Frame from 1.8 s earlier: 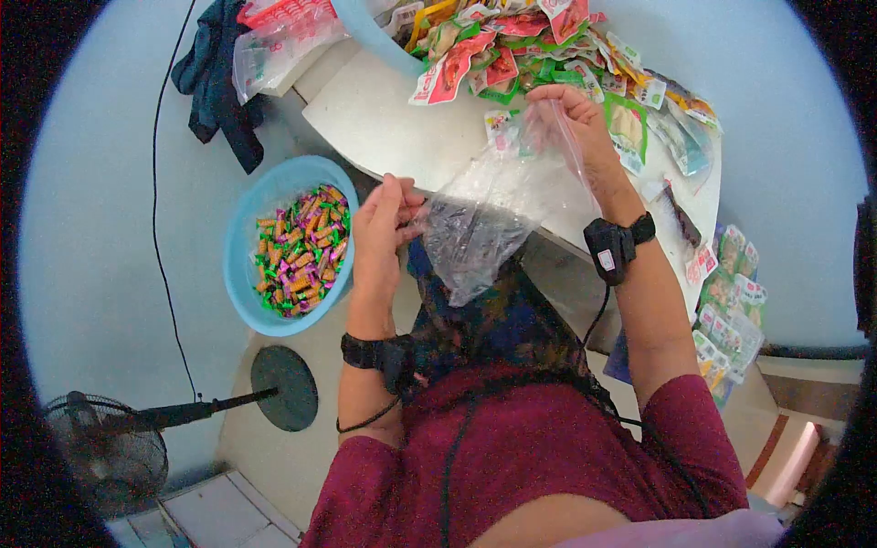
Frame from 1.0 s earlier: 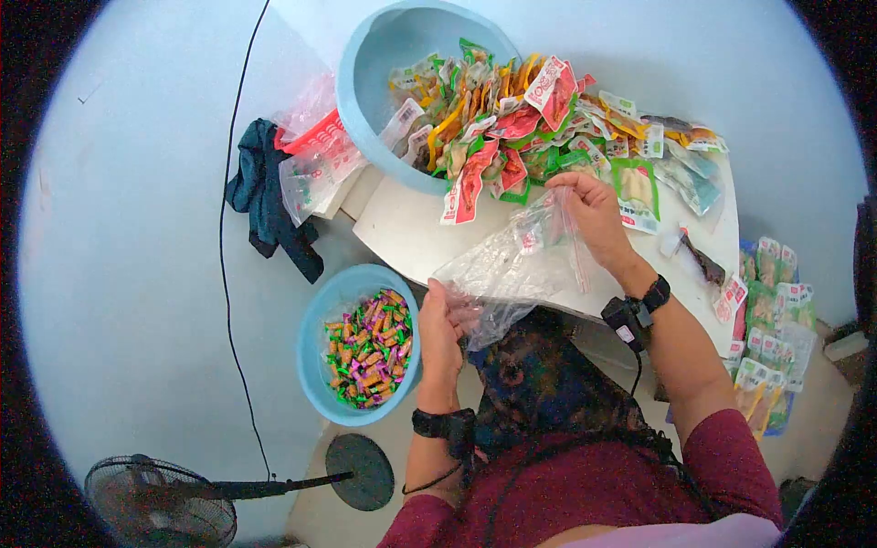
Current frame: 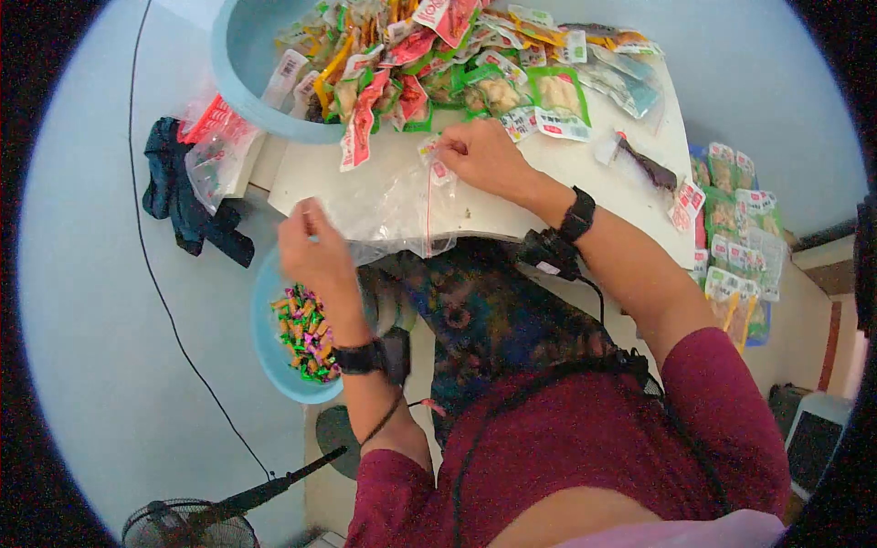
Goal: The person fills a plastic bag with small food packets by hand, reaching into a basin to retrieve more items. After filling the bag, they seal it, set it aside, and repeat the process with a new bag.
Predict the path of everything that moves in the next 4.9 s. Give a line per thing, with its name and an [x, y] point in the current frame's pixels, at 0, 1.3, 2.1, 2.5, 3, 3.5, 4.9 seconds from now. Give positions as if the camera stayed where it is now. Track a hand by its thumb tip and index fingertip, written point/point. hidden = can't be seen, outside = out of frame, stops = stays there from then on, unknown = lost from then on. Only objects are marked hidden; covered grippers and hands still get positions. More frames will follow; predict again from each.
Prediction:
clear plastic zip bag: [386, 208] [374, 212] [378, 197] [397, 182] [403, 181] [395, 192] [415, 191]
green-edged food packet: [441, 153] [441, 153] [466, 133] [501, 104] [513, 131] [547, 144] [413, 208]
left hand: [322, 202]/[308, 201] [400, 217]/[392, 204] [401, 210]/[395, 207] [425, 186]/[420, 183] [439, 185]/[433, 183] [439, 187]/[430, 178] [471, 177]/[461, 165]
right hand: [443, 155]/[445, 154] [476, 231]/[455, 228] [491, 133]/[479, 118] [534, 93]/[517, 92] [514, 131]/[505, 115] [558, 127]/[542, 114] [469, 204]/[464, 200]

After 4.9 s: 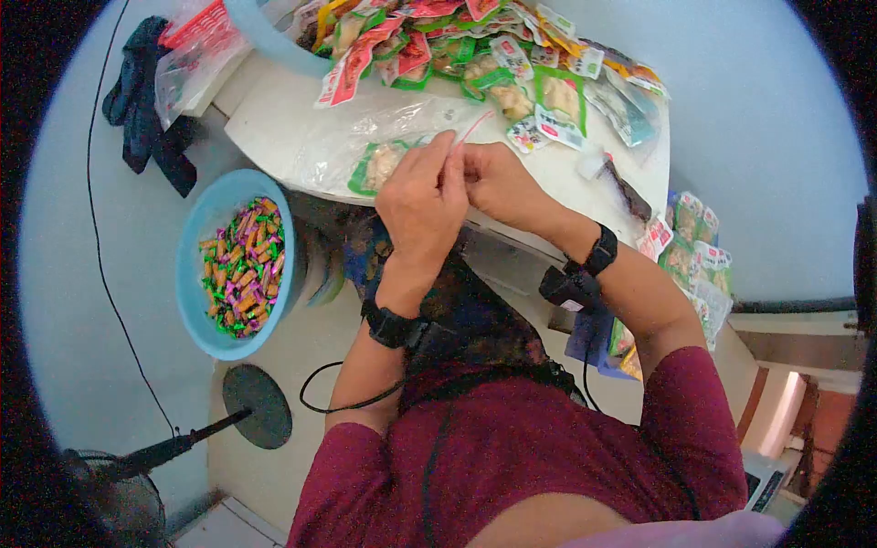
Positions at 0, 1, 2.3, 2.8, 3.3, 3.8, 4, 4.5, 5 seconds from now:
green-edged food packet: [384, 166] [388, 165] [386, 166] [379, 167] [378, 170] [382, 170] [377, 171] [356, 175] [326, 180]
green-edged food packet: [514, 110] [513, 119] [547, 152] [482, 164] [425, 136] [418, 133] [401, 139] [379, 139] [311, 152]
left hand: [457, 150]/[450, 135] [445, 156]/[437, 143] [437, 160]/[431, 145] [443, 158]/[436, 142] [454, 166]/[451, 147] [464, 167]/[460, 151] [458, 164]/[453, 145] [459, 174]/[457, 152] [446, 183]/[450, 161]
right hand: [443, 178]/[437, 173] [508, 142]/[508, 95] [561, 167]/[565, 141] [490, 158]/[484, 139] [468, 149]/[460, 122] [473, 141]/[483, 127] [468, 161]/[473, 154] [460, 213]/[440, 197] [413, 205]/[382, 179]

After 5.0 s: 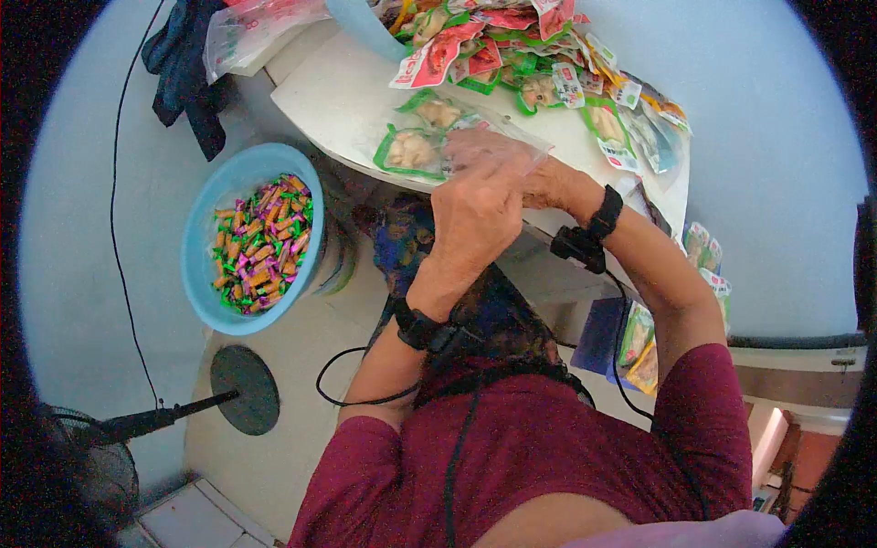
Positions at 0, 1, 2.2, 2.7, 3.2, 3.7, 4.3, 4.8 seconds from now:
clear plastic zip bag: [452, 137] [472, 147] [470, 141] [461, 142] [452, 145] [438, 142] [429, 140] [431, 139]
green-edged food packet: [414, 151] [421, 148] [421, 143] [411, 146] [407, 149] [385, 145] hidden hidden
green-edged food packet: [438, 114] [453, 110] [457, 105] [445, 111] [443, 114] [417, 112] stops
green-edged food packet: [547, 90] [547, 90] [526, 112] [591, 113] [547, 197] [448, 141] [410, 136] [385, 139]
left hand: [517, 177]/[524, 157] [515, 176]/[516, 158] [505, 182]/[504, 160] [503, 182]/[500, 162] [508, 178]/[505, 162] [502, 173]/[501, 152] [497, 175]/[495, 156] [493, 171]/[497, 150]
right hand: [476, 194]/[449, 166] [572, 180]/[569, 168] [558, 122]/[547, 107] [616, 118]/[614, 121] [572, 186]/[568, 191] [486, 143]/[471, 134] [452, 137]/[437, 125] [434, 171]/[421, 158]

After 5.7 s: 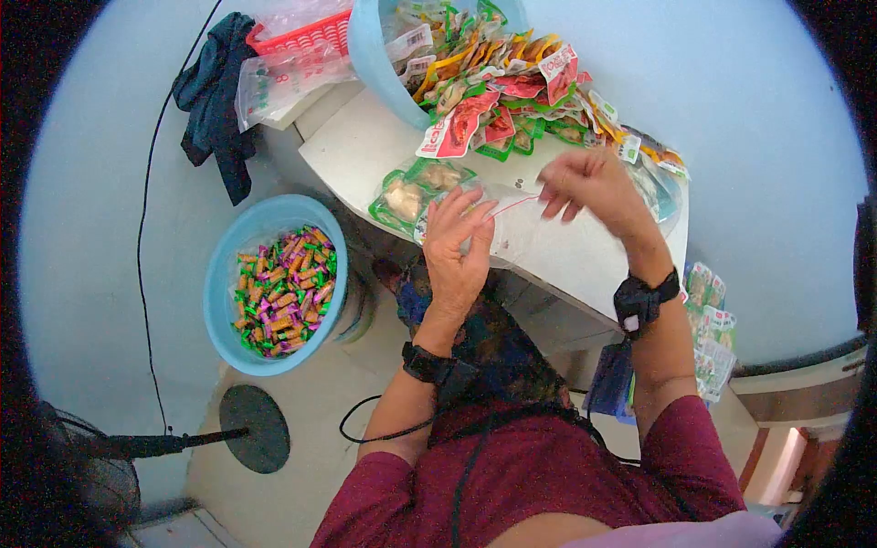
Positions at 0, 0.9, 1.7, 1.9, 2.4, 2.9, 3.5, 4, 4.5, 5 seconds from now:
clear plastic zip bag: [449, 203] [448, 202] [462, 210] [460, 213] [462, 210] [450, 203] [452, 205] [466, 207] [471, 212] [469, 215]
green-edged food packet: [407, 203] [405, 200] [424, 211] [424, 212] [419, 209] [411, 204] [416, 203] [424, 198] [434, 204] [430, 208]
green-edged food packet: [449, 96] [458, 85] [597, 201] [571, 249] [504, 209] [462, 186] [450, 179] [452, 174] [462, 178] [461, 182]
left hand: [490, 221]/[492, 203] [495, 228]/[499, 209] [499, 223]/[500, 207] [501, 223]/[502, 203] [507, 227]/[509, 207] [508, 228]/[513, 208] [506, 239]/[511, 218] [491, 268]/[490, 243] [513, 289]/[527, 257] [468, 281]/[465, 276]
right hand: [546, 174]/[543, 186] [482, 64]/[486, 57] [630, 189]/[617, 180] [607, 236]/[591, 226] [542, 205]/[523, 199] [501, 201]/[483, 191] [460, 207]/[465, 187] [469, 221]/[470, 196] [555, 204]/[570, 182] [553, 195]/[548, 185]

